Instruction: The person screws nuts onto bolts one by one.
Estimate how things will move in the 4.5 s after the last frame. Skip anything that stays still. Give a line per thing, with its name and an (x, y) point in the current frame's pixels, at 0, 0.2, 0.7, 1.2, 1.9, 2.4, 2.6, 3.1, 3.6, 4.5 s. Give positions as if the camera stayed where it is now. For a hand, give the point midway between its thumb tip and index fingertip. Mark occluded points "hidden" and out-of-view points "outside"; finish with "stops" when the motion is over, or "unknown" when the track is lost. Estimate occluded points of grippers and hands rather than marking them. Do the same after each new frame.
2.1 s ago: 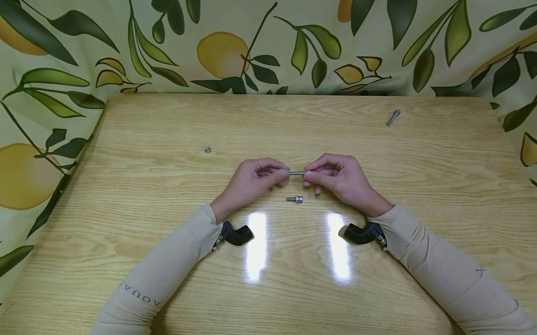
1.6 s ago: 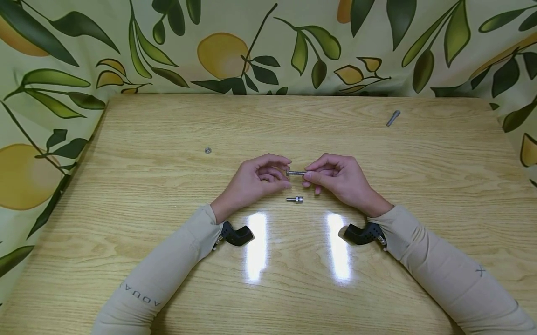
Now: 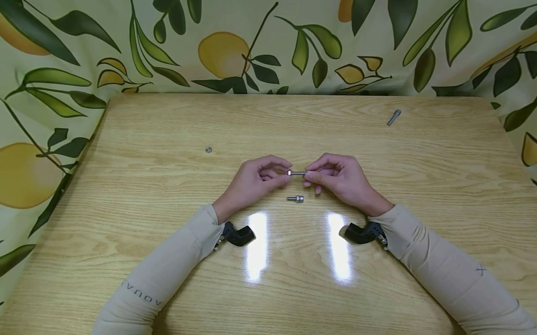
left hand: (293, 172) (294, 171) (294, 174) (295, 172) (299, 171) (303, 165) stops

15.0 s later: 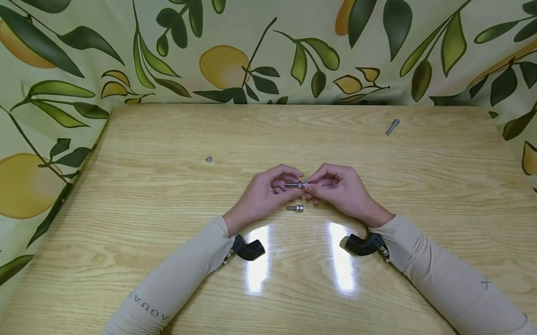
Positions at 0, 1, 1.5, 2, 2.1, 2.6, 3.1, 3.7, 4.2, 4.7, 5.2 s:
long silver bolt: (296, 185) (296, 185) (296, 185) (295, 186) (295, 185) (300, 186) (296, 187) (297, 186) (297, 194) (295, 199) (295, 200)
silver hex nut: (300, 185) (301, 185) (302, 185) (303, 186) (303, 185) (302, 186) (303, 187) (305, 186) (304, 194) (302, 199) (302, 200)
left hand: (305, 186) (305, 185) (306, 187) (306, 187) (306, 187) (304, 182) (305, 187) (295, 189) (289, 197) stops
right hand: (311, 187) (310, 187) (310, 187) (310, 188) (310, 188) (309, 188) (309, 188) (312, 189) (311, 197) (308, 200) (308, 203)

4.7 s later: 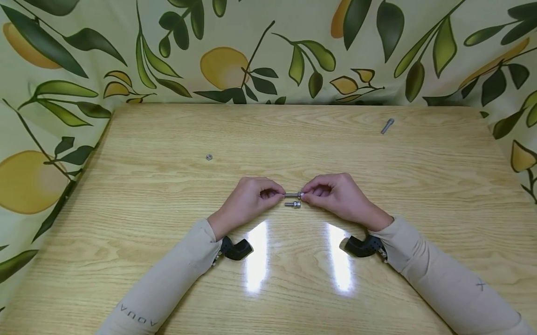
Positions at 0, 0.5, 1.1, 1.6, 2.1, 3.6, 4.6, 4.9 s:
silver socket-head bolt: (388, 126) (388, 126) (388, 126) (388, 126) (388, 126) (383, 141) (352, 142) (332, 151)
left hand: (286, 197) (287, 198) (276, 181) (228, 150) (220, 154) (220, 163) (242, 165) (253, 164)
right hand: (305, 197) (305, 199) (309, 189) (350, 138) (401, 104) (387, 132) (364, 140) (345, 149)

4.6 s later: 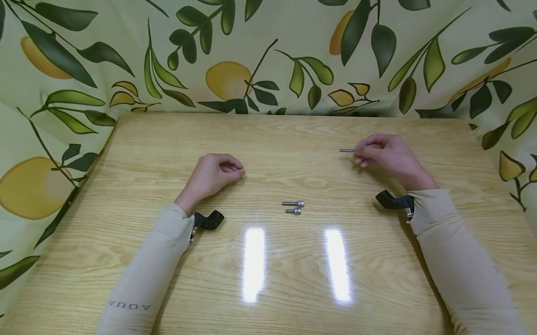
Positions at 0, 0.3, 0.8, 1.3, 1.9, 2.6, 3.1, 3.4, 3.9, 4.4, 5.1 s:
silver socket-head bolt: (349, 151) (331, 160) (321, 167) (306, 173) (300, 181) (299, 184) stops
silver hex nut: hidden hidden (269, 174) (277, 174) (289, 180) (289, 183) stops
left hand: (245, 172) (255, 171) (270, 176) (278, 177) (290, 181) (291, 183) stops
right hand: (361, 149) (343, 157) (333, 164) (318, 177) (312, 182) (310, 187) stops

